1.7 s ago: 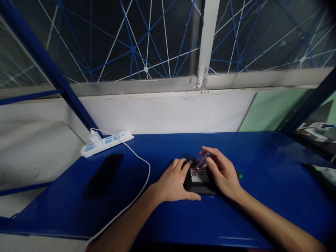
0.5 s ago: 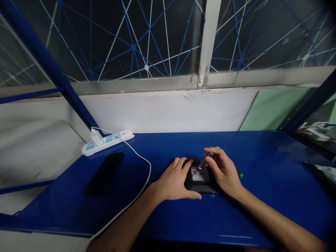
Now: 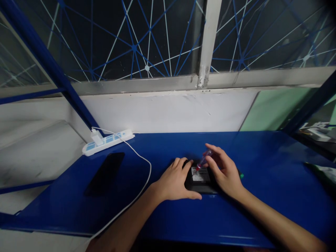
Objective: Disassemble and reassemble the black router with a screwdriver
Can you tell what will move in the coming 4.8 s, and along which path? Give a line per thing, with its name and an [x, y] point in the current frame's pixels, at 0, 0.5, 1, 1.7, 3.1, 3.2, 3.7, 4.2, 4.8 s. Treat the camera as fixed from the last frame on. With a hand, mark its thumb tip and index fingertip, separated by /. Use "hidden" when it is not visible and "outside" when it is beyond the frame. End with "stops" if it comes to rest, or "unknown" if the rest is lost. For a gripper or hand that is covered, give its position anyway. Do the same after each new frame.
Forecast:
black router with white label: [201, 177] [201, 177] [201, 177] [196, 172] [195, 171] [195, 172] [196, 173] [199, 178] [199, 177]
small blue and red screwdriver: [200, 165] [200, 165] [200, 165] [216, 163] [218, 182] [219, 183] [215, 159] [212, 154] [213, 153]
left hand: [203, 203]/[194, 162] [202, 203]/[194, 162] [203, 203]/[195, 163] [197, 195]/[190, 158] [195, 194]/[189, 158] [195, 194]/[189, 158] [196, 197]/[190, 159] [199, 203]/[193, 162] [199, 204]/[193, 162]
right hand: [208, 158]/[205, 146] [210, 158]/[204, 145] [206, 160]/[203, 147] [210, 150]/[207, 143] [208, 160]/[205, 154] [208, 160]/[205, 154] [213, 149]/[211, 140] [217, 145]/[217, 136] [222, 142]/[218, 138]

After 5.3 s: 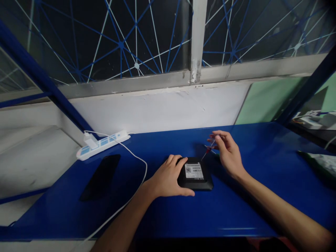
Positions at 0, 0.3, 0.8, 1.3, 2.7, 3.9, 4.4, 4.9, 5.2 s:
black router with white label: [195, 174] [195, 174] [196, 174] [195, 174] [196, 174] [191, 166] stops
small blue and red screwdriver: [208, 149] [208, 149] [208, 149] [208, 148] [208, 148] [207, 153] stops
left hand: [195, 199]/[189, 158] [195, 199]/[189, 159] [195, 199]/[189, 158] [195, 199]/[189, 158] [195, 199]/[190, 159] [190, 185]/[183, 153] stops
right hand: [216, 136]/[213, 134] [214, 139]/[212, 136] [216, 137]/[213, 134] [215, 137]/[212, 133] [212, 139]/[211, 132] [209, 144]/[208, 135] [207, 145]/[207, 140] [211, 144]/[207, 137] [209, 144]/[207, 140]

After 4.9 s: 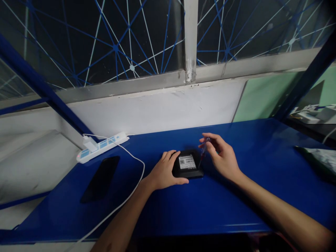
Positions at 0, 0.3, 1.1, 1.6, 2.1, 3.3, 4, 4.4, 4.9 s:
black router with white label: [188, 165] [188, 165] [188, 164] [188, 164] [188, 164] [187, 165] [195, 170] stops
small blue and red screwdriver: [203, 154] [203, 155] [204, 155] [203, 155] [203, 154] [203, 154] [200, 157] [195, 160] [194, 161]
left hand: [188, 184]/[181, 152] [188, 184]/[181, 153] [188, 184]/[180, 153] [189, 184]/[181, 153] [189, 184]/[181, 153] [188, 186]/[181, 152] [194, 192]/[187, 157] stops
right hand: [207, 142]/[203, 136] [205, 143]/[203, 139] [204, 144]/[202, 140] [205, 144]/[202, 141] [207, 142]/[203, 139] [209, 141]/[203, 136] [203, 145]/[202, 135] [199, 151]/[199, 141] [196, 154]/[196, 147]

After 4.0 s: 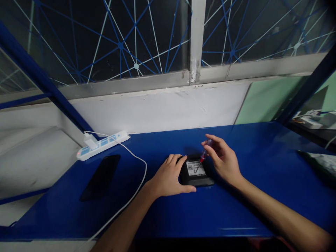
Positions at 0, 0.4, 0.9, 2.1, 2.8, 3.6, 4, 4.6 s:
small blue and red screwdriver: [203, 158] [198, 161] [197, 162] stops
right hand: [206, 147]/[206, 137] [202, 152]/[202, 142] [199, 155]/[200, 148] [202, 153]/[199, 147] [203, 152]/[200, 145] [202, 153]/[198, 146] [201, 156]/[199, 151] [202, 153]/[198, 147]

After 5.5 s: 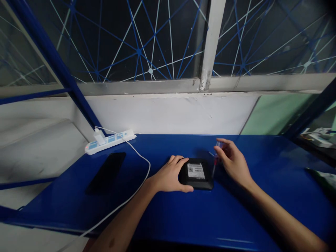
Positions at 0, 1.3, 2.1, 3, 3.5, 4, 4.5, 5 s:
small blue and red screwdriver: [216, 161] [214, 179] stops
green and black screwdriver: hidden [235, 158] [229, 159] [231, 162] [239, 171] [242, 189] [233, 180] [232, 178]
left hand: [193, 194]/[190, 160] [194, 190]/[190, 158] [191, 190]/[188, 157] [192, 189]/[189, 157] [193, 190]/[189, 158] [192, 189]/[188, 157] [192, 190]/[187, 156] [193, 191]/[186, 154]
right hand: [214, 148]/[215, 142] [244, 165]/[245, 160] [237, 149]/[237, 145] [243, 155]/[247, 151] [256, 174]/[263, 168] [264, 207]/[255, 191] [252, 190]/[244, 179] [252, 189]/[243, 177]

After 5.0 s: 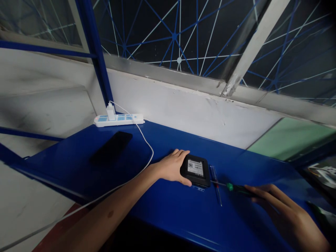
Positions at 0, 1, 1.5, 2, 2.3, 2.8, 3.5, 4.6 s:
green and black screwdriver: [234, 188] [235, 193] [242, 192] [247, 192] [244, 181] [252, 181] stops
right hand: [254, 204]/[246, 190] [254, 214]/[246, 198] unknown

